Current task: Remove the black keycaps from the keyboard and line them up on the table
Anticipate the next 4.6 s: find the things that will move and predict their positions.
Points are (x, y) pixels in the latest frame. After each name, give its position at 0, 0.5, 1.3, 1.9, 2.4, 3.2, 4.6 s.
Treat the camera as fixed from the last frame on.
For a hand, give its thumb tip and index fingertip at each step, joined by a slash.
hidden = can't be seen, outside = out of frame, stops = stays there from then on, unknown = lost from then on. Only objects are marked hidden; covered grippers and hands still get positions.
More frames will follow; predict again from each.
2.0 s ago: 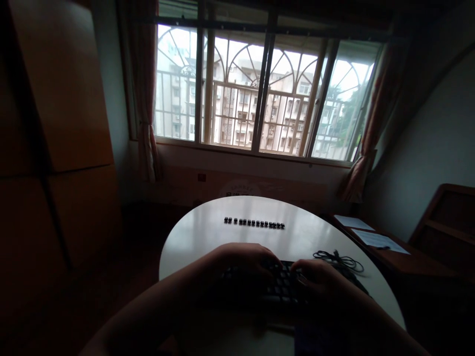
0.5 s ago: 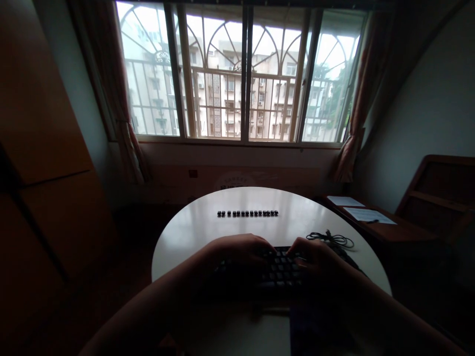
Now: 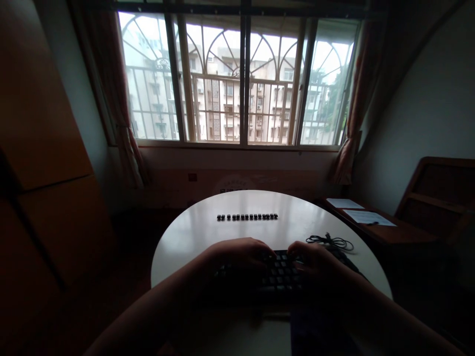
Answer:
wire keycap puller: (295, 260) (294, 258) (294, 258) (294, 258) (293, 257) (293, 258) (301, 214)
left hand: (263, 270)/(279, 259) (263, 270)/(279, 259) (263, 271)/(279, 259) (263, 271)/(278, 259) (262, 273)/(278, 261) (262, 272)/(277, 260) (256, 255)/(266, 245)
right hand: (296, 265)/(289, 260) (297, 264)/(289, 260) (296, 265)/(285, 258) (295, 265)/(286, 261) (294, 265)/(286, 261) (295, 266)/(287, 259) (293, 219)/(291, 216)

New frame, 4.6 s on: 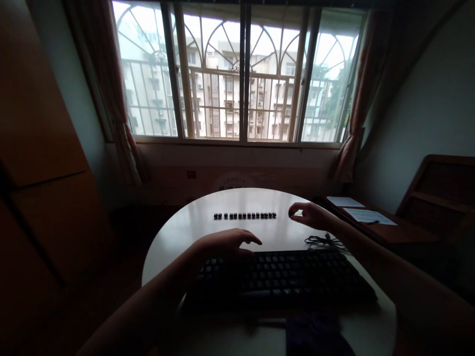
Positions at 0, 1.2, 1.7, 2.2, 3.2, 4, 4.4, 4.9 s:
black keycap: (291, 214) (279, 214) stops
wire keycap puller: (300, 214) hidden (292, 188) (317, 225) (322, 226) (319, 229) (316, 232) (331, 229)
left hand: (252, 257)/(262, 246) (241, 254)/(244, 251) stops
right hand: (292, 219)/(290, 216) (279, 217)/(277, 214) (284, 189)/(283, 195) (317, 227)/(311, 226) (313, 226)/(315, 237) (309, 228)/(312, 238) (307, 232)/(308, 242) (326, 222)/(326, 231)

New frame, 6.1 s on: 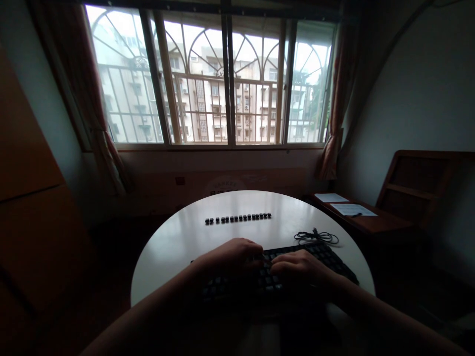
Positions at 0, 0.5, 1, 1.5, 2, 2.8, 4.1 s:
wire keycap puller: (272, 260) (278, 247) (272, 261) (273, 257) (277, 256) (284, 214) (274, 199)
left hand: (260, 268)/(260, 267) (258, 264)/(258, 266) (266, 275)/(270, 270) (268, 278)/(278, 271) (266, 275)/(275, 264) (255, 270)/(266, 261) (254, 269)/(265, 261)
right hand: (281, 277)/(273, 278) (287, 259)/(278, 256) (279, 268)/(267, 262) (277, 271)/(271, 268) (282, 260)/(278, 259) (278, 220)/(277, 218) (267, 198)/(269, 201)

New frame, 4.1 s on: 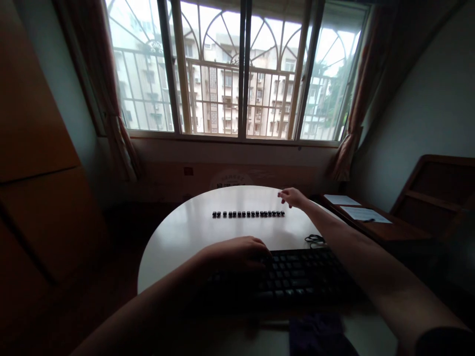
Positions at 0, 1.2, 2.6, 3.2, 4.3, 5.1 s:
wire keycap puller: (284, 196) (205, 242) (205, 247) (207, 246) (210, 242) (210, 242)
right hand: (278, 194)/(278, 198) (205, 239)/(204, 245) (198, 256)/(201, 257) (195, 264)/(195, 257) (196, 258)/(193, 252) (198, 257)/(200, 253)

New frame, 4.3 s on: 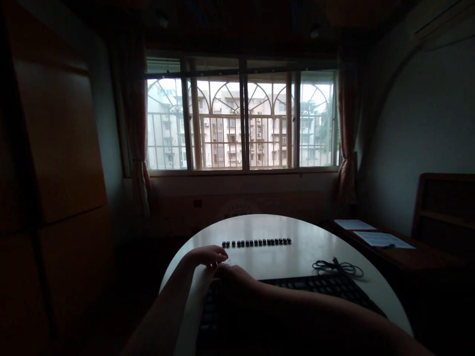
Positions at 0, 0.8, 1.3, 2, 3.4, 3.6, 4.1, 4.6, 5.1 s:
black keycap: hidden hidden hidden hidden hidden hidden (218, 278) (214, 271) (216, 247)
wire keycap puller: (224, 269) (224, 269) (227, 268) (226, 271) (226, 272) (227, 272) (229, 263) (227, 259) (271, 245)
left hand: (227, 261)/(226, 261) (233, 254)/(232, 262) (217, 283)/(221, 279) (217, 296)/(217, 295) (218, 291)/(214, 294) (217, 292)/(214, 293) (220, 283)/(219, 284) (215, 271)/(219, 270) (218, 247)/(218, 245)
right hand: (212, 285)/(209, 279) (214, 283)/(215, 280) (216, 284)/(216, 278) (216, 283)/(218, 281) (216, 285)/(218, 280) (216, 284)/(219, 281) (219, 273)/(222, 274) (224, 256)/(227, 261) (265, 250)/(270, 250)

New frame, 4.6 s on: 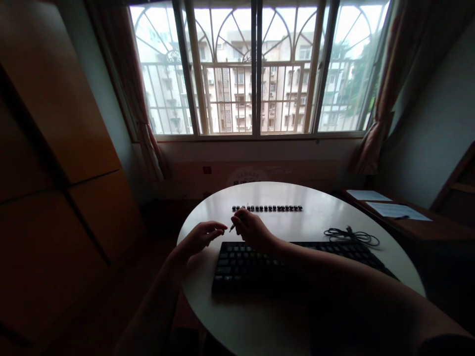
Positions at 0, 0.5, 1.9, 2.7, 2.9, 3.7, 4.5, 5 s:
black keycap: (223, 231) (224, 210) stops
wire keycap puller: (235, 222) (284, 212) (291, 220) (290, 224) (295, 226) (289, 229) hidden hidden
left hand: (224, 232)/(227, 231) (226, 211)/(226, 209) (227, 212)/(229, 210) (228, 212)/(228, 209) (227, 210)/(227, 210) (222, 201)/(222, 207) (207, 196)/(207, 199) (203, 197)/(204, 197)
right hand: (232, 220)/(235, 224) (278, 217)/(283, 217) (286, 223)/(290, 226) (284, 227)/(287, 228) (284, 225)/(287, 228) (279, 228)/(281, 230) (274, 226)/(275, 230) (271, 227)/(269, 232)

